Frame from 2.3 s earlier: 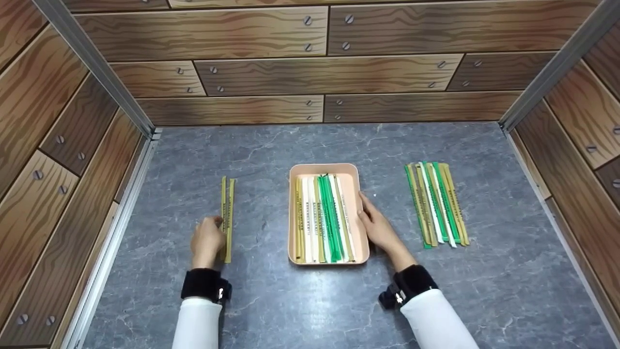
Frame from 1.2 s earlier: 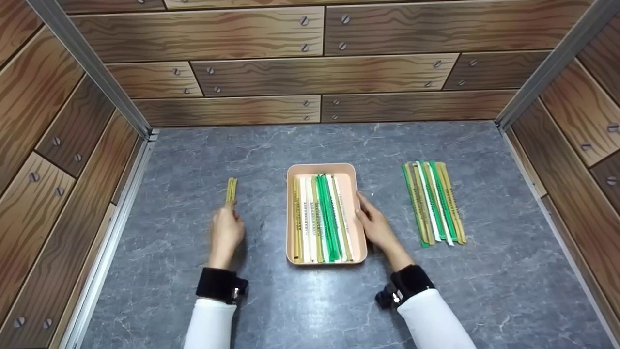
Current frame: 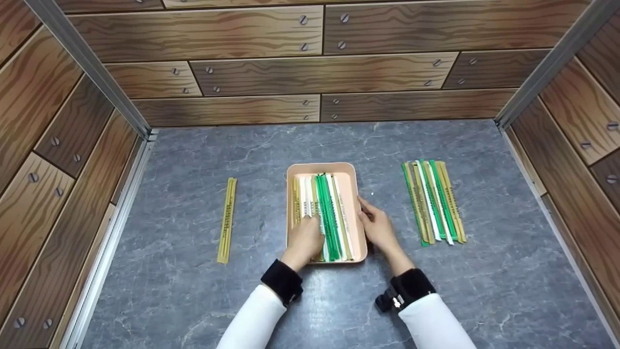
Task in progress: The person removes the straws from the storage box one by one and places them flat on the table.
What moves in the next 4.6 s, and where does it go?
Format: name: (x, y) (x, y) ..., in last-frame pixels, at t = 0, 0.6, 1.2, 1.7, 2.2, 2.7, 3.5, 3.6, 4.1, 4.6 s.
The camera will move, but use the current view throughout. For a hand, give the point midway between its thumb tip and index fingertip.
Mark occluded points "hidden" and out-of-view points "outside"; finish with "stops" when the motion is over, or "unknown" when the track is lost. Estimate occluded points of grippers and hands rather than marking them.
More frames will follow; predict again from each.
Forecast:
gold wrapped straw: (317, 217) (315, 216) (312, 216) (309, 213) (266, 202) (247, 216) (237, 219) stops
left hand: (327, 232) (324, 233) (323, 230) (317, 220) (278, 212) (256, 223) (246, 228) (245, 229) (241, 233) (283, 223)

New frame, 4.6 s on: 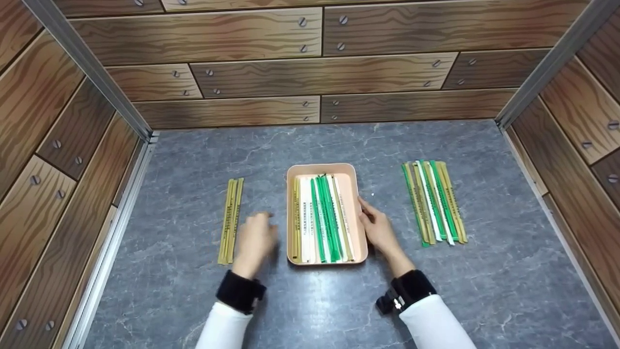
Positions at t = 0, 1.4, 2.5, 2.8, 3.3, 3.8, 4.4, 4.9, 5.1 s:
white wrapped straw: (304, 220) (304, 217) (297, 206) (269, 212) (226, 221) stops
left hand: (284, 225) (318, 232) (306, 217) (278, 220) (235, 228) (227, 227) (234, 223) (296, 222) (318, 228)

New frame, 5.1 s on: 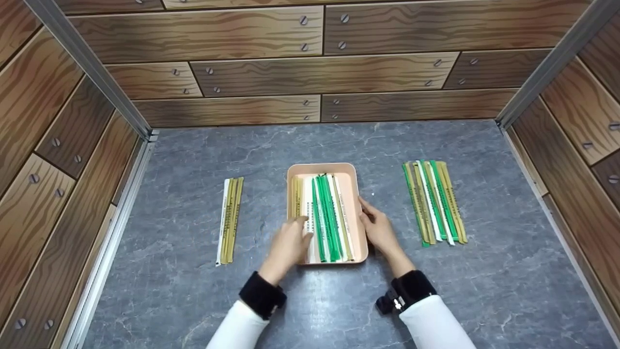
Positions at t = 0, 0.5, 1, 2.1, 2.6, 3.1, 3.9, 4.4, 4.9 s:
white wrapped straw: (310, 219) (310, 218) (309, 218) (308, 217) (307, 216) (293, 204) (243, 217) stops
left hand: (318, 228) (323, 234) (323, 235) (320, 235) (317, 231) (298, 220) (251, 231) (249, 235) (258, 225)

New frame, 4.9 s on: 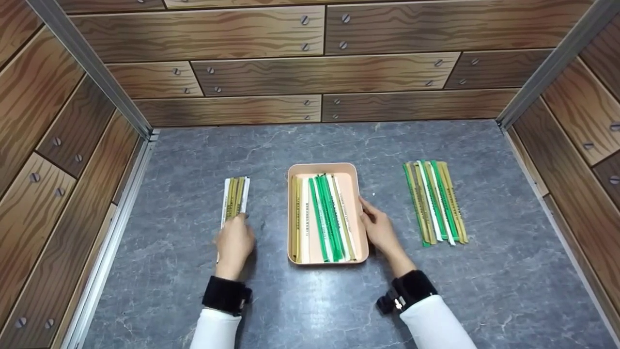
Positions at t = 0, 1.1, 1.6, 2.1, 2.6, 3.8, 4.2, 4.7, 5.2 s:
green wrapped straw: (318, 219) (318, 219) (317, 219) (312, 219) (311, 220) (279, 202) (228, 209) (217, 220) (220, 220)
left hand: (259, 225) (331, 238) (330, 240) (327, 240) (324, 243) (290, 224) (240, 222) (225, 231) (232, 228)

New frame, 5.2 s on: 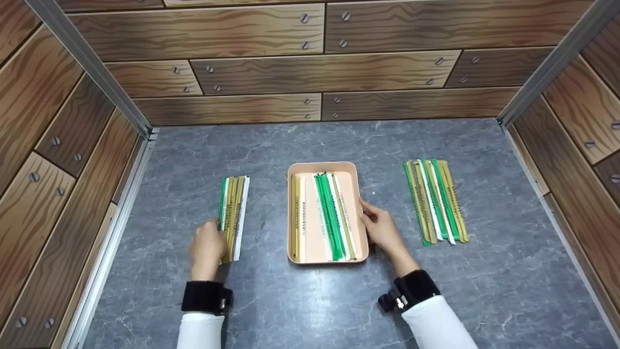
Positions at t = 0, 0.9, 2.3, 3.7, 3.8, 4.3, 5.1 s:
white wrapped straw: (321, 218) (320, 218) (314, 217) (226, 210) (219, 214) (213, 221) (214, 221)
left hand: (232, 227) (333, 237) (324, 240) (234, 229) (228, 231) (219, 236) (254, 227)

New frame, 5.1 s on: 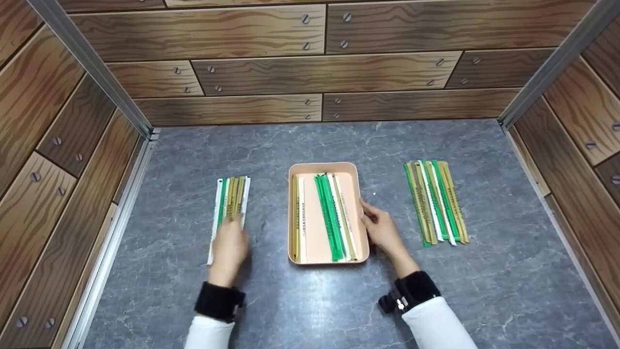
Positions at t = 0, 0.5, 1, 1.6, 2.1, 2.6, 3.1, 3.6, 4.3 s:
green wrapped straw: (326, 218) (326, 218) (325, 218) (316, 218) stops
green wrapped straw: (329, 217) (329, 217) (329, 218) (319, 217) (314, 217) (311, 214) (278, 206) (231, 214) (215, 221)
left hand: (255, 227) (330, 224) (344, 238) (329, 238) (324, 238) (317, 232) (284, 222) (238, 231) (223, 233)

